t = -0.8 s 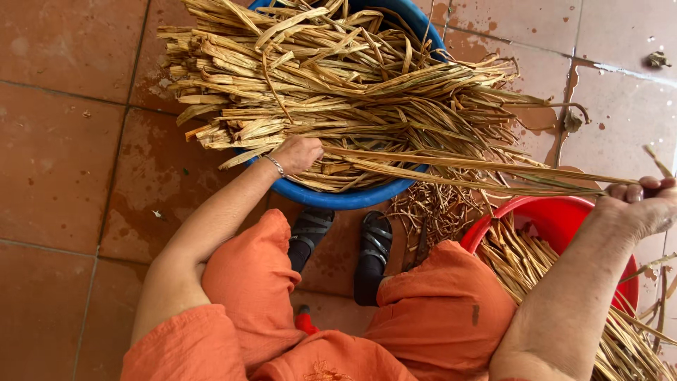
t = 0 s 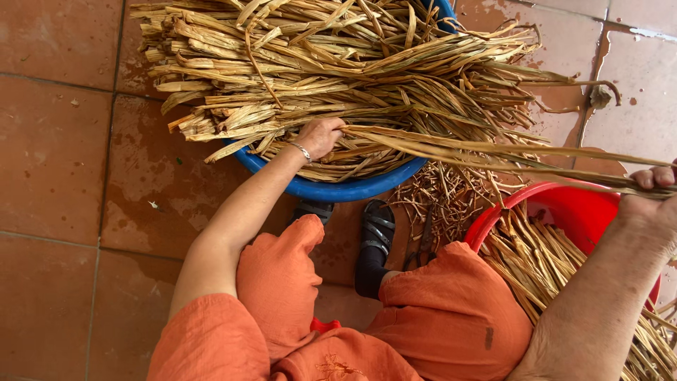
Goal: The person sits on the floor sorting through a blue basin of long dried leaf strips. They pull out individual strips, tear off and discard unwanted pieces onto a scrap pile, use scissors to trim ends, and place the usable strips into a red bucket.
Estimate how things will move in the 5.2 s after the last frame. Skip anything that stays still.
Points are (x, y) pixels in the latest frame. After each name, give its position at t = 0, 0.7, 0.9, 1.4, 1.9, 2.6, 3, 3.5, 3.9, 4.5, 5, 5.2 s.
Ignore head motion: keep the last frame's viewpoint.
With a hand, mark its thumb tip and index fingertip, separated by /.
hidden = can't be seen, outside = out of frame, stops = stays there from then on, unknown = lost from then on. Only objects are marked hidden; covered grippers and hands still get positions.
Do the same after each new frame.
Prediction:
bunch of long dried leaf strips: (502, 159) (418, 106) (358, 117) (343, 156) (402, 98) (402, 107) (374, 127) (393, 159) (414, 161) (404, 133) (397, 107) (395, 108)
black scissors: (424, 243) (424, 243) (424, 243) (424, 243) (424, 243) (424, 243) (424, 243) (424, 243) (424, 243) (419, 247) (418, 250) (433, 254)
left hand: (345, 134)/(348, 130) (300, 124)/(301, 120) (316, 152)/(304, 148) (316, 163)/(313, 162) (285, 116)/(275, 126) (174, 79)/(169, 74) (156, 91)/(142, 72) (437, 172)/(451, 123) (450, 164)/(448, 163) (438, 123)/(441, 116) (431, 95)/(434, 87) (426, 101)/(428, 90)

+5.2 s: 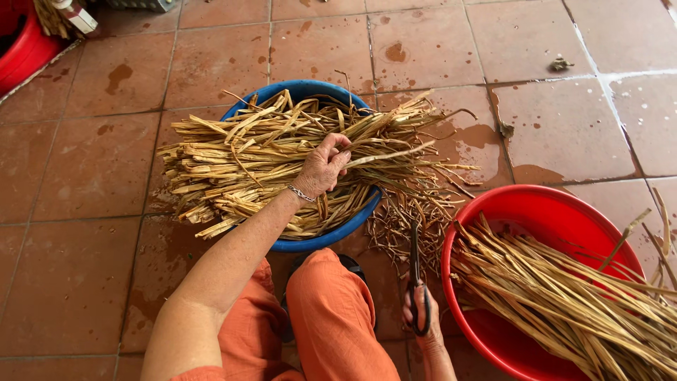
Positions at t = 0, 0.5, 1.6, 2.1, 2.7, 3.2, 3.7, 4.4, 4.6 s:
bunch of long dried leaf strips: (331, 164) (333, 175) (343, 185) (343, 196) (326, 179) (324, 182) (324, 182) (317, 162) (324, 156)
black scissors: (417, 284) (398, 225) (412, 239) (406, 238) (432, 259) (430, 255) (430, 262) (402, 285) (403, 285)
left hand: (349, 153)/(350, 148) (350, 165)/(350, 158) (361, 178)/(361, 176) (366, 191)/(368, 185) (344, 166)/(346, 167) (341, 167)/(341, 167) (340, 170)/(340, 169) (330, 162)/(333, 160) (339, 155)/(339, 158)
right hand: (418, 282)/(407, 274) (417, 226)/(381, 217) (416, 250)/(405, 227) (408, 249)/(400, 227) (436, 274)/(416, 247) (439, 267)/(416, 245) (436, 269)/(417, 254) (394, 300)/(412, 278) (393, 305)/(412, 284)

